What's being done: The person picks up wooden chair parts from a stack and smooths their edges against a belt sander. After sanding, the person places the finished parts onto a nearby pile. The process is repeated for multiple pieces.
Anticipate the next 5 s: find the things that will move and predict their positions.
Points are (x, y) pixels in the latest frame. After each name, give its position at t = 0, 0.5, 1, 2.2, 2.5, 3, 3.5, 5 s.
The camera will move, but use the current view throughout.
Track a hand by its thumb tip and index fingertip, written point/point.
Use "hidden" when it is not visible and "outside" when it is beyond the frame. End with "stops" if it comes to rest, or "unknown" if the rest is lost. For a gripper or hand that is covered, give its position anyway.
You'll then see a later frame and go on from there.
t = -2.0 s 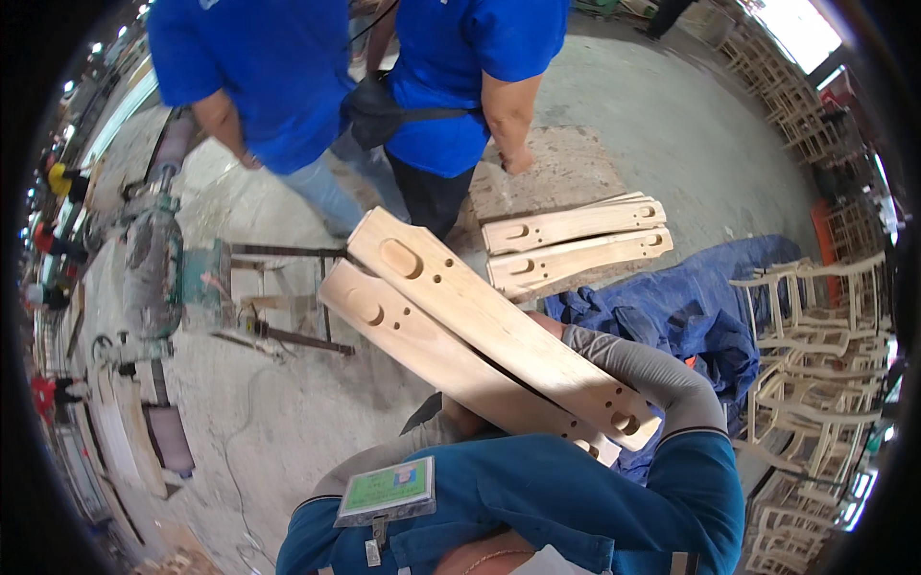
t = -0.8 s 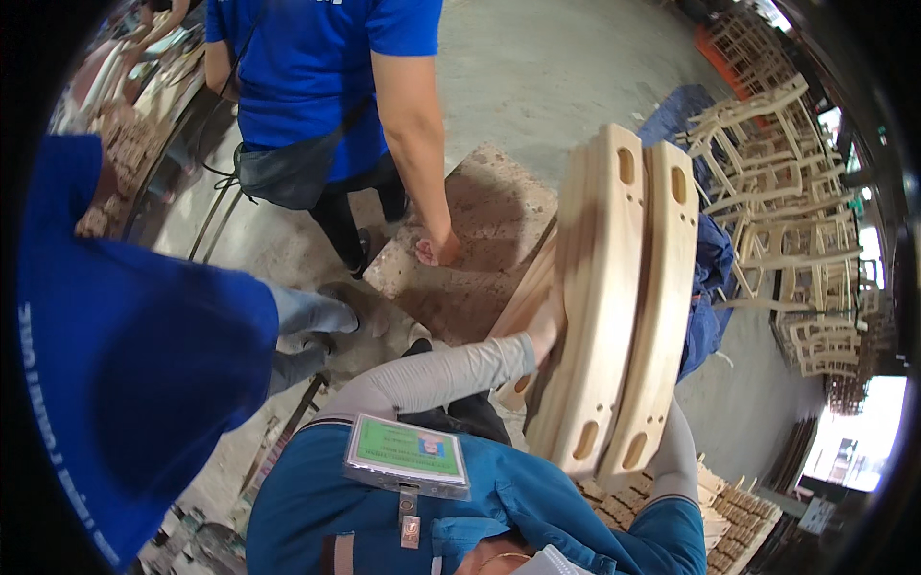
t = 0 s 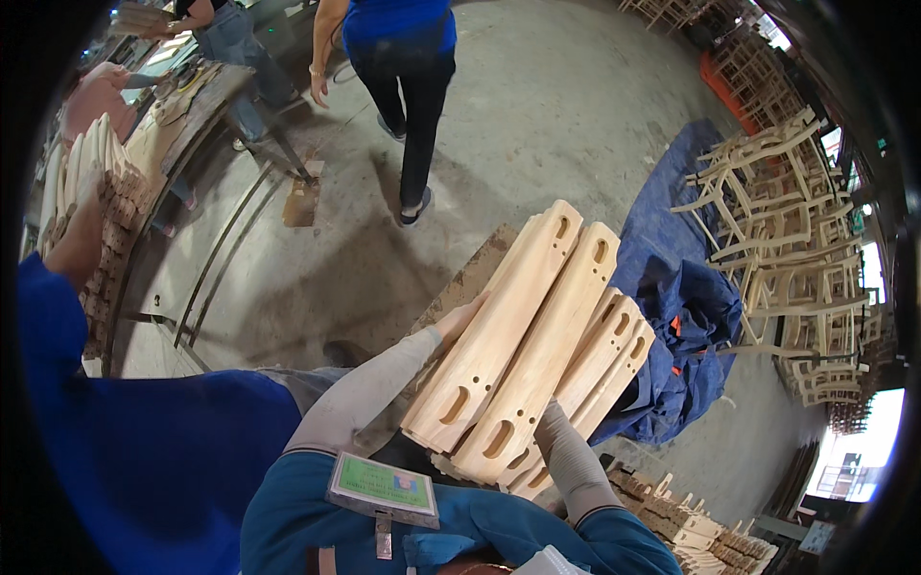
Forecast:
bundle of slotted wooden chair rails: (511, 345) (504, 339) (495, 333) (481, 329) stops
left hand: (489, 291)/(496, 309) (489, 306)/(485, 318) (483, 314)/(483, 321) (431, 501)/(418, 487) (461, 545)/(448, 535) outside outside outside

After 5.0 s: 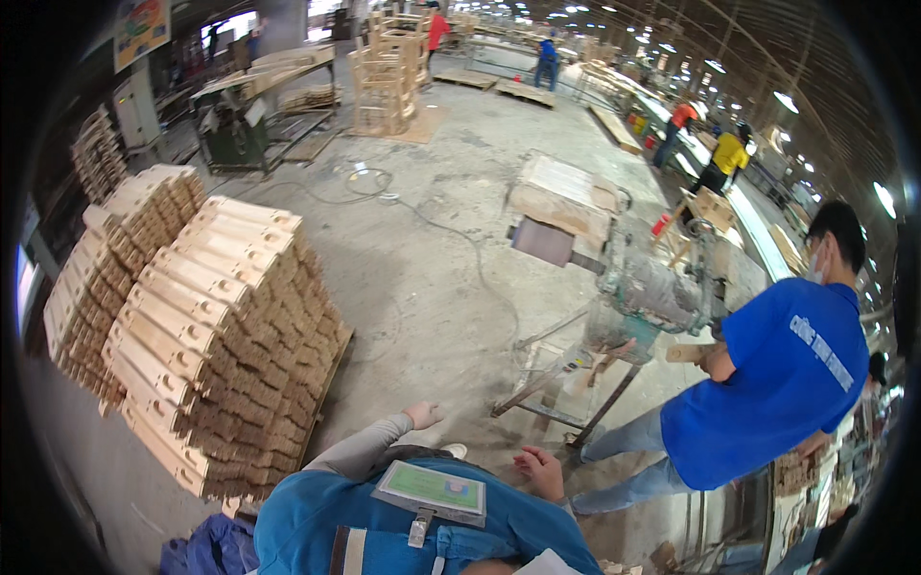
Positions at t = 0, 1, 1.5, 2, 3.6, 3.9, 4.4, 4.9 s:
curved slotted wooden chair rail: hidden (187, 276) (187, 276) (202, 275) (532, 338) (533, 321) (548, 274) (556, 274)
left hand: (446, 419)/(439, 406) (330, 425)/(323, 416) (289, 376)/(290, 370) (262, 335)/(283, 340) (527, 316)/(533, 321) (521, 298)/(526, 318) (523, 284)/(536, 294) (524, 288)/(537, 294)
right hand: (526, 454)/(521, 448) (380, 409)/(380, 401) (240, 312)/(239, 289) (262, 330)/(272, 299) (523, 384)/(528, 376) (547, 345)/(525, 352) (569, 280)/(539, 288) (567, 268)/(540, 282)

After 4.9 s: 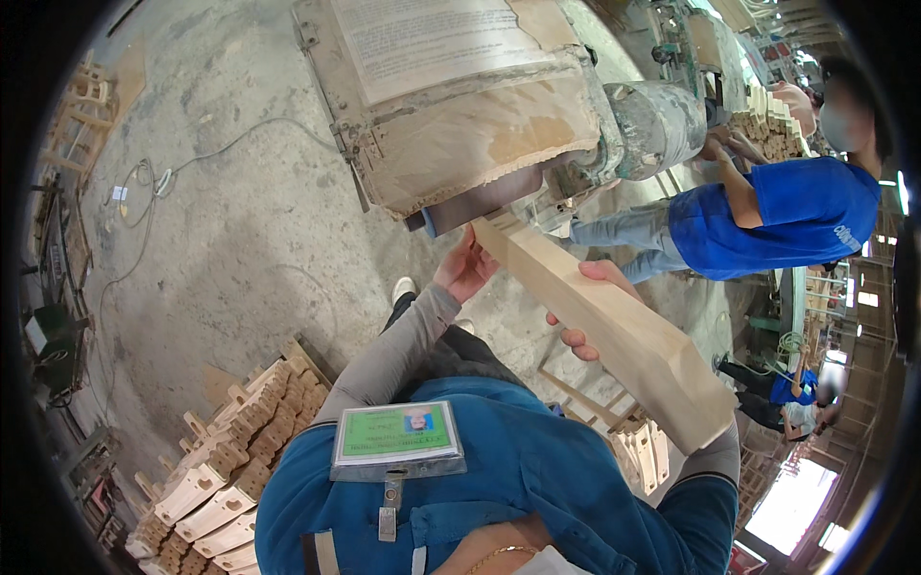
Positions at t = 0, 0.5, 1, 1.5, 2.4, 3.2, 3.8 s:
curved slotted wooden chair rail: (593, 312) (591, 311) (596, 312) (610, 347) (615, 352) (607, 335) (633, 392)
left hand: (466, 226)/(490, 221) (467, 222)/(491, 220) (471, 226)/(495, 225) (491, 245)/(516, 242) (519, 268)/(531, 265) (496, 244)/(512, 242) (545, 289)/(563, 290)
right hand: (588, 262)/(543, 289) (588, 265)/(540, 288) (593, 265)/(550, 301) (642, 316)/(583, 334) (645, 339)/(596, 367) (620, 305)/(570, 326) (664, 398)/(612, 390)

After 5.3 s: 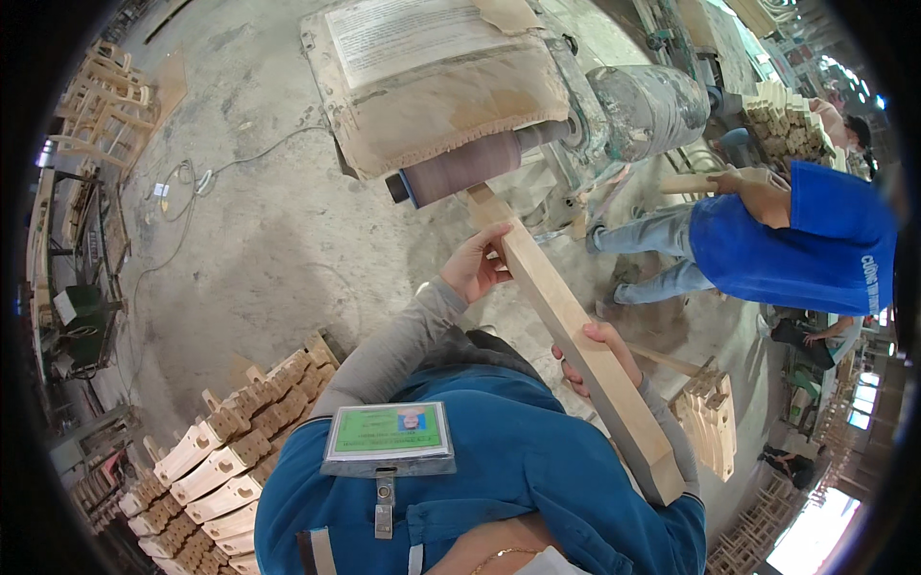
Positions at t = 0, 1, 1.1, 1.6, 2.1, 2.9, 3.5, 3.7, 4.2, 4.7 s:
curved slotted wooden chair rail: (573, 333) (567, 324) (568, 327) (567, 329) (578, 365) (589, 414) (590, 404) (590, 402) (593, 405) (580, 342)
left hand: (503, 225)/(515, 232) (493, 204)/(504, 213) (495, 204)/(506, 214) (495, 202)/(507, 211) (512, 225)/(523, 234) (531, 266)/(536, 285) (518, 257)/(540, 286) (516, 254)/(537, 283) (510, 252)/(530, 271) (501, 241)/(514, 242)
right hand: (589, 326)/(557, 335) (569, 303)/(542, 307) (571, 304)/(543, 308) (569, 302)/(542, 312) (587, 336)/(553, 344) (597, 415)/(582, 369) (599, 408)/(584, 367) (599, 405)/(581, 365) (596, 398)/(582, 356) (599, 332)/(562, 351)

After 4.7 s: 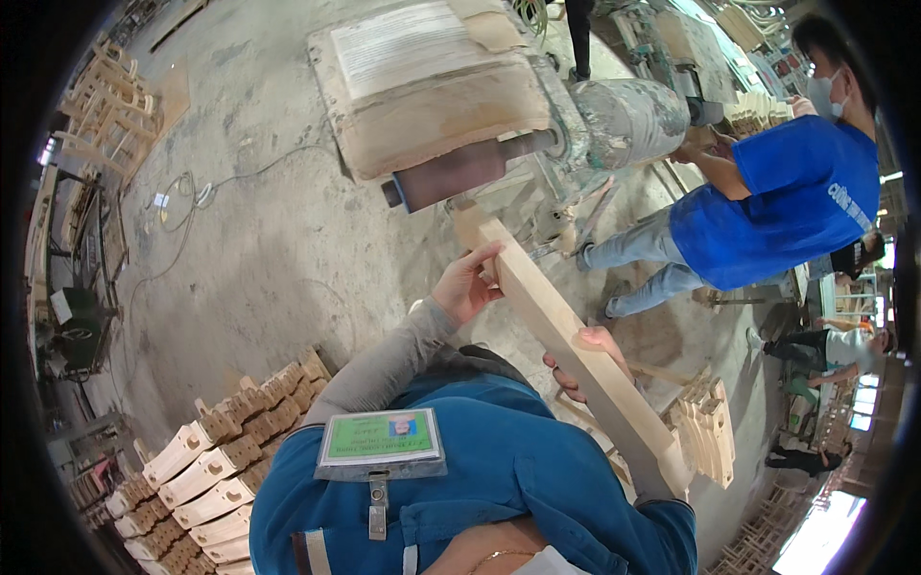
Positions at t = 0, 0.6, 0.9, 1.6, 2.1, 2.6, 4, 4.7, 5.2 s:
curved slotted wooden chair rail: (568, 339) (563, 322) (562, 321) (571, 357) (585, 365) (553, 323) (547, 319) (558, 347) (661, 309)
left hand: (492, 243)/(505, 247) (493, 222)/(503, 228) (491, 218)/(503, 226) (517, 257)/(530, 260) (513, 267)/(535, 265) (488, 225)/(499, 225) (480, 211)/(484, 220) (508, 255)/(512, 266) (534, 308)/(556, 327)
right hand: (586, 328)/(552, 349) (565, 290)/(537, 321) (562, 285)/(533, 324) (582, 361)/(566, 324) (593, 411)/(598, 351) (547, 327)/(547, 280) (560, 296)/(515, 307) (580, 338)/(539, 346) (660, 327)/(661, 302)

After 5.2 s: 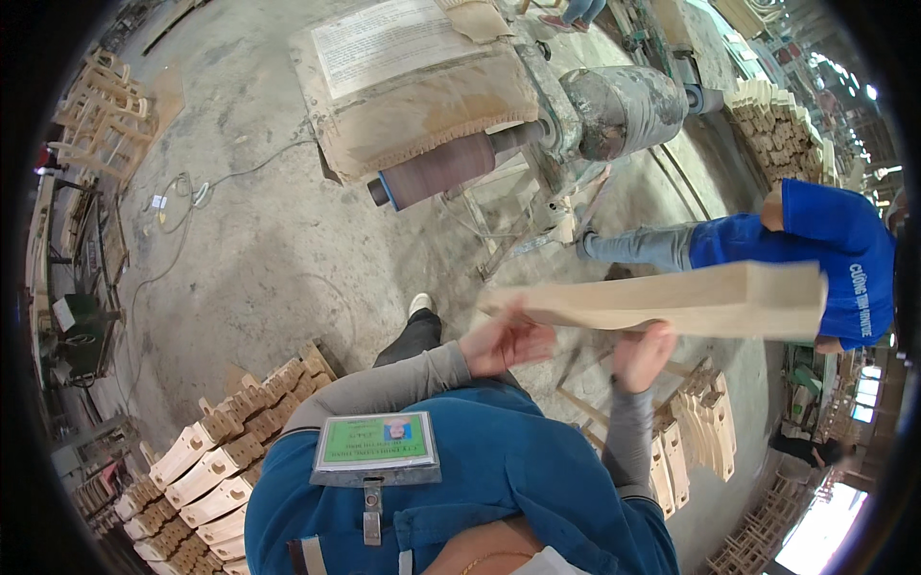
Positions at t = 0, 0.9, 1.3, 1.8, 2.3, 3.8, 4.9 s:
curved slotted wooden chair rail: (655, 303) (546, 331) (541, 321) (539, 323) (539, 325) (560, 352) (535, 307)
left hand: (524, 304)/(547, 322) (484, 239)/(498, 243) (463, 213)/(482, 218) (464, 220)/(484, 225) (464, 218)/(483, 221) (494, 237)/(516, 246) (472, 211)/(487, 210)
right hand: (653, 323)/(655, 296) (568, 351)/(550, 322) (542, 312)/(530, 286) (544, 325)/(531, 294) (540, 321)/(530, 289) (587, 400)/(575, 353) (537, 324)/(548, 274)

